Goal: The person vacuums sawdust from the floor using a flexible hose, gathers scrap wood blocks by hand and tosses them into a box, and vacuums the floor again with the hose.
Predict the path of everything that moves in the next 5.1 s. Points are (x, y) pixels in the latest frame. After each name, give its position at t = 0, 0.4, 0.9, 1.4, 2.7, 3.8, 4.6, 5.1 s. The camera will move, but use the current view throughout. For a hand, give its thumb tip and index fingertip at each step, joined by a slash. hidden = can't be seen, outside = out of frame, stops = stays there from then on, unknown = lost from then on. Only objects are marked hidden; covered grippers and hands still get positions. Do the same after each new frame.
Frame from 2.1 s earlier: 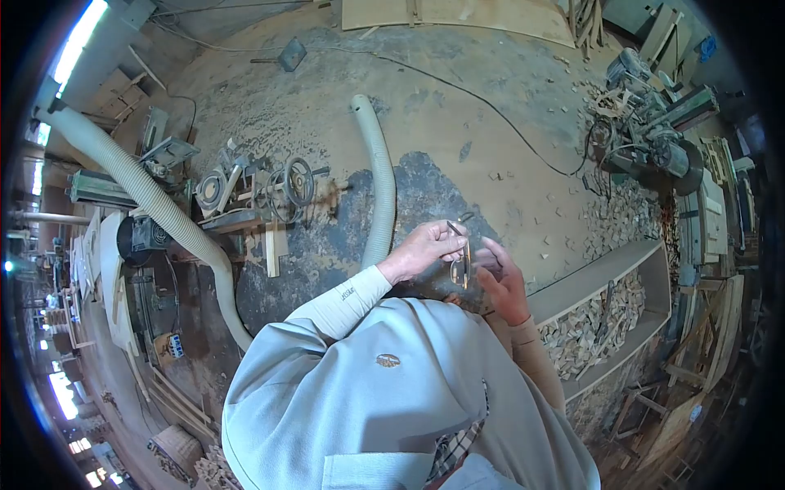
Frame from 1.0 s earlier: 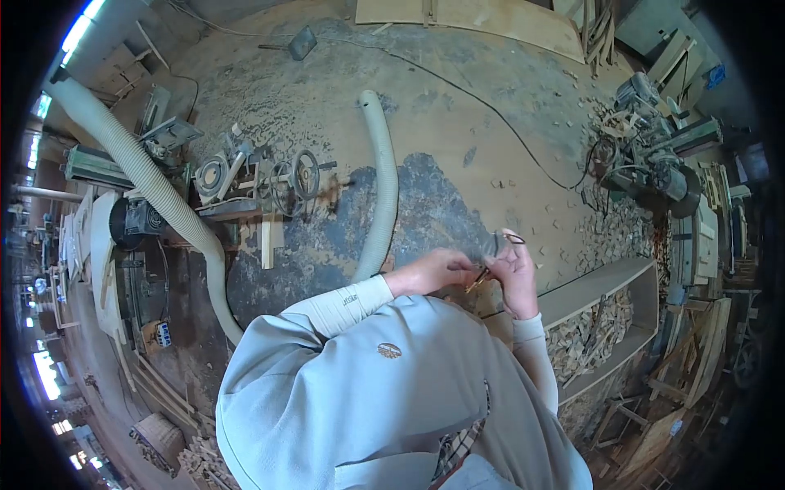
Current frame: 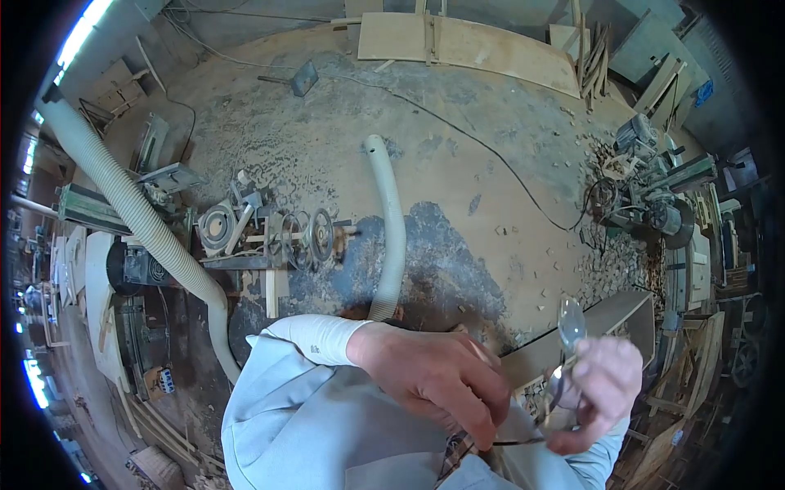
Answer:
white corrugated vacuum hose: (394, 251) (394, 251) (394, 251) (396, 244) (411, 248) (458, 308) (385, 259) (428, 284)
metal-framed eyeglasses: (563, 361) (576, 330) hidden hidden hidden hidden hidden hidden
left hand: (466, 439)/(475, 443) (525, 255)/(521, 251) (426, 282)/(409, 277) (413, 235)/(385, 229) (420, 232)/(412, 230) (475, 273)/(460, 284) (386, 245)/(385, 260) (428, 272)/(421, 285)
right hand: (528, 454)/(581, 375) (577, 363)/(578, 376) (583, 253)/(572, 235) (516, 301)/(519, 301) (420, 206)/(429, 211) (504, 280)/(499, 288) (415, 215)/(422, 224) (473, 254)/(472, 262)

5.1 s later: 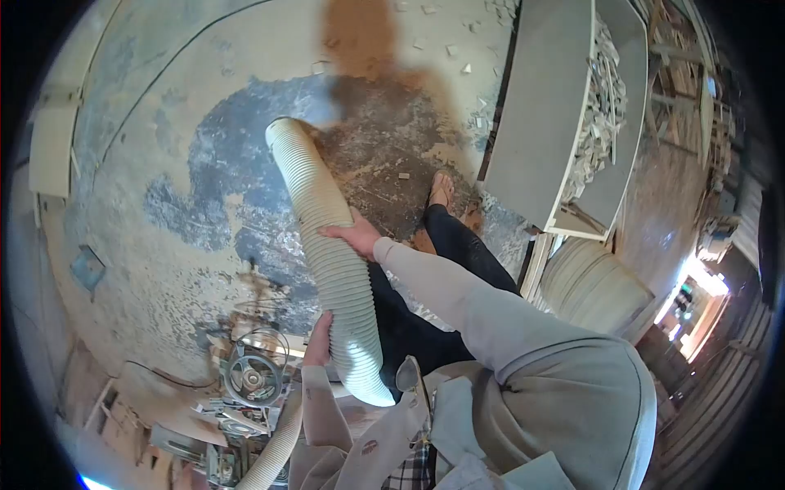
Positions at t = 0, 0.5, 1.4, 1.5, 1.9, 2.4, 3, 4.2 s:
white corrugated vacuum hose: (340, 269) (455, 215) (332, 121) (316, 107) (263, 94) (230, 111) (254, 121) (255, 121)
small bunch of wood scraps: hidden (325, 56) (325, 56) (325, 56) (325, 56) (325, 56) (319, 68) (519, 41)
left hand: (324, 311)/(338, 308) (442, 236)/(438, 239) (301, 139)/(316, 155) (284, 126)/(302, 143) (234, 118)/(253, 131) (224, 180)/(238, 180) (257, 153)/(262, 183) (260, 188)/(270, 192)
right hand: (322, 233)/(335, 209) (472, 174)/(462, 172) (360, 69)/(367, 85) (343, 56)/(352, 70) (279, 36)/(299, 50) (217, 62)/(243, 72) (320, 73)/(313, 49) (508, 35)/(509, 18)

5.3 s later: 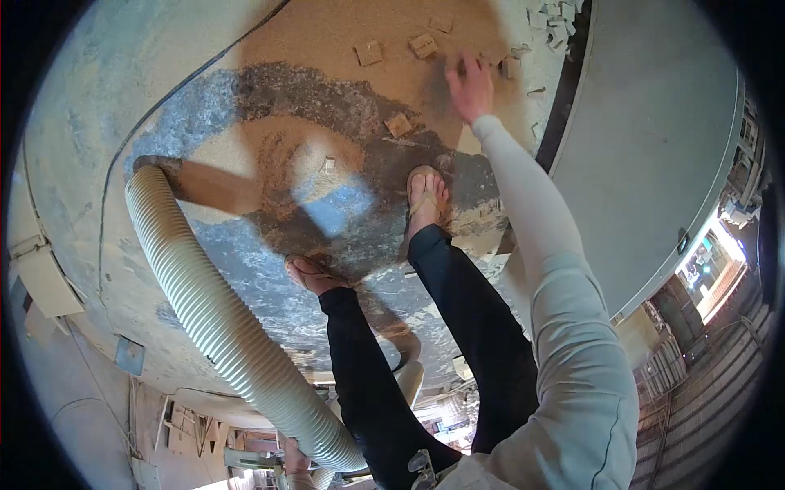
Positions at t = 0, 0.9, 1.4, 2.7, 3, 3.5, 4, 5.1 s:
white corrugated vacuum hose: (227, 331) (228, 327) (234, 328) (236, 331) (223, 323) (206, 332) (215, 335) (203, 321)
square scrap wood block: (423, 45) (494, 59) hidden hidden hidden hidden hidden hidden
square scrap wood block: (399, 125) (399, 125) (399, 125) (537, 111) (718, 244) hidden hidden hidden
flat scrap wood block: (368, 53) (368, 53) (368, 53) (533, 100) (719, 239) hidden hidden hidden
left hand: (289, 438)/(291, 419) (286, 430)/(292, 414) (291, 425)/(294, 410) (286, 429)/(293, 414) (280, 422)/(289, 408) (260, 431)/(272, 421) (274, 431)/(279, 417) (262, 420)/(274, 408)
right hand: (443, 71)/(460, 48) (479, 75)/(493, 42) (746, 208)/(762, 217) (537, 118)/(546, 90) (727, 241)/(739, 244) (509, 187)/(524, 172) (496, 143)/(506, 135) (544, 224)/(558, 206)

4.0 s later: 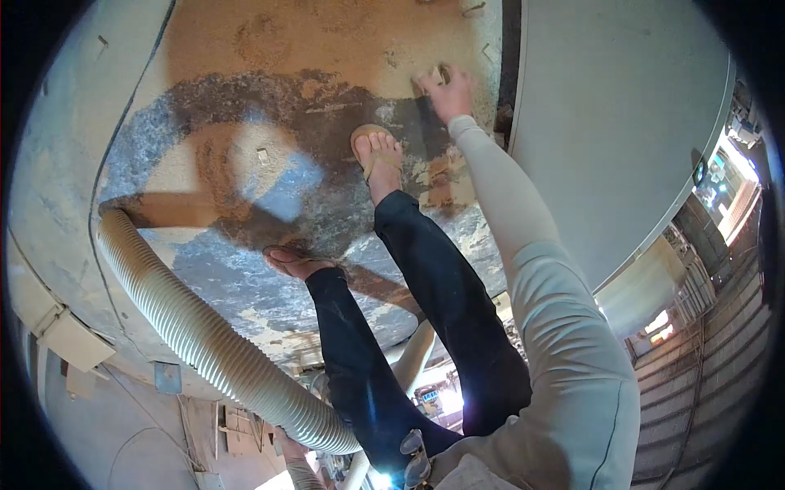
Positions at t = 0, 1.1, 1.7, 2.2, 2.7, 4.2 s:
white corrugated vacuum hose: (206, 343) (192, 334) (178, 351) (176, 339) (177, 347) (186, 347)
pale scrap wood block: hidden hidden hidden (462, 96) (419, 104) (419, 104)
pale scrap wood block: hidden hidden hidden hidden (454, 93) (473, 110)
left hand: (273, 423)/(280, 408) (261, 414)/(274, 400) (241, 420)/(252, 405) (241, 423)/(246, 404) (249, 424)/(246, 406) (246, 420)/(251, 401)
right hand: (431, 77)/(443, 65) (499, 159)/(519, 132) (447, 112)/(456, 108) (458, 103)/(480, 97) (440, 91)/(467, 89) (462, 115)/(481, 104)

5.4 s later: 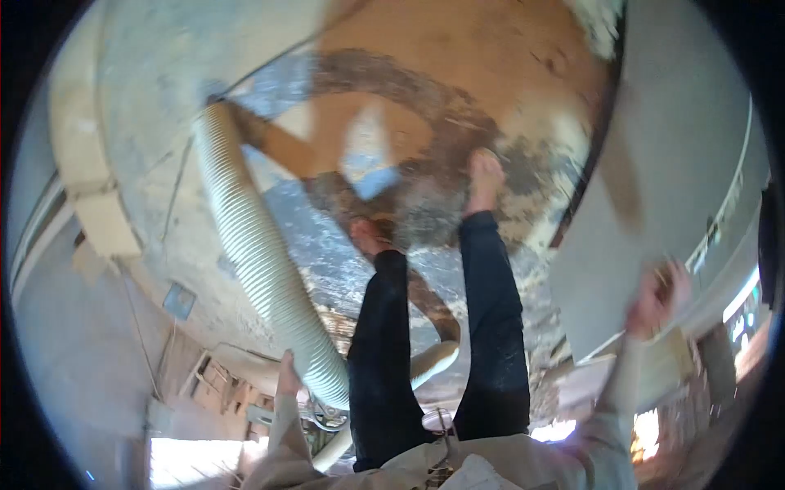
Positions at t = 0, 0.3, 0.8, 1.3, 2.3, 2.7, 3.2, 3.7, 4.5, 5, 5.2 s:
white corrugated vacuum hose: (267, 276) (278, 278) (289, 290) (334, 324) (390, 347) (476, 357) (409, 312) (318, 271) (429, 276) (495, 314) (514, 316)
left hand: (286, 349)/(300, 342) (299, 355)/(308, 343) (328, 376)/(326, 351) (323, 379)/(347, 373) (345, 413)/(360, 403) (412, 416)/(426, 394) (344, 394)/(364, 375) (258, 367)/(297, 361) (310, 344)/(332, 333) (394, 380)/(395, 357) (427, 384)/(422, 362)
right hand: (649, 268)/(664, 262) (704, 325)/(737, 329) (267, 294)/(292, 248) (317, 307)/(339, 280) (402, 317)/(401, 301) (541, 283)/(521, 261) (452, 215)/(451, 198) (327, 165)/(352, 151) (524, 190)/(507, 176) (573, 264)/(545, 244) (583, 269)/(553, 250)

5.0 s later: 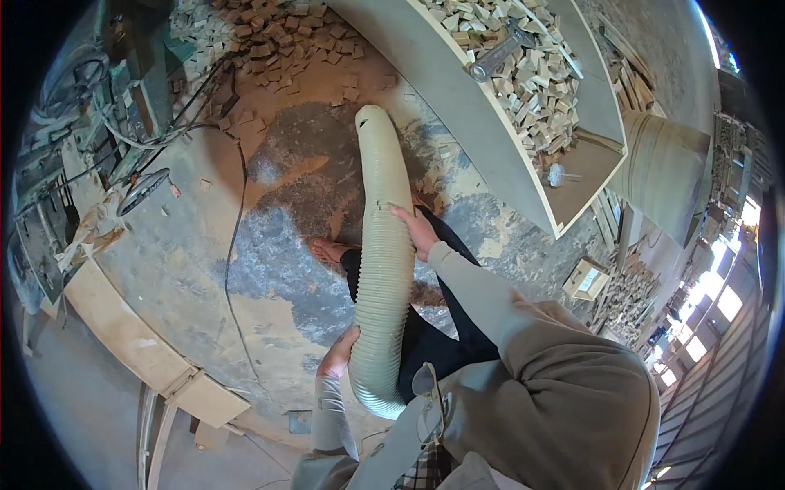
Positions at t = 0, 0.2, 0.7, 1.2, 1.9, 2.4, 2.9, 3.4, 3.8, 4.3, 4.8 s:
white corrugated vacuum hose: (386, 263) (397, 256) (359, 305) (297, 364) (293, 395) (326, 404) (404, 404) (399, 414) (340, 434) (354, 432) (402, 420)
left hand: (358, 328)/(368, 321) (366, 318)/(375, 313) (348, 355)/(365, 344) (311, 393)/(323, 377) (309, 421)/(319, 400) (342, 430)/(346, 406) (422, 426)/(422, 405) (412, 431)/(409, 412) (359, 453)/(358, 433) (367, 449)/(364, 433) (404, 435)/(400, 422)
right hand: (393, 208)/(396, 207) (410, 201)/(409, 203) (349, 239)/(349, 236) (247, 330)/(259, 325) (251, 378)/(263, 371) (282, 391)/(291, 380) (390, 398)/(394, 387) (395, 409)/(399, 402) (322, 425)/(328, 416) (343, 425)/(346, 415) (409, 418)/(408, 407)

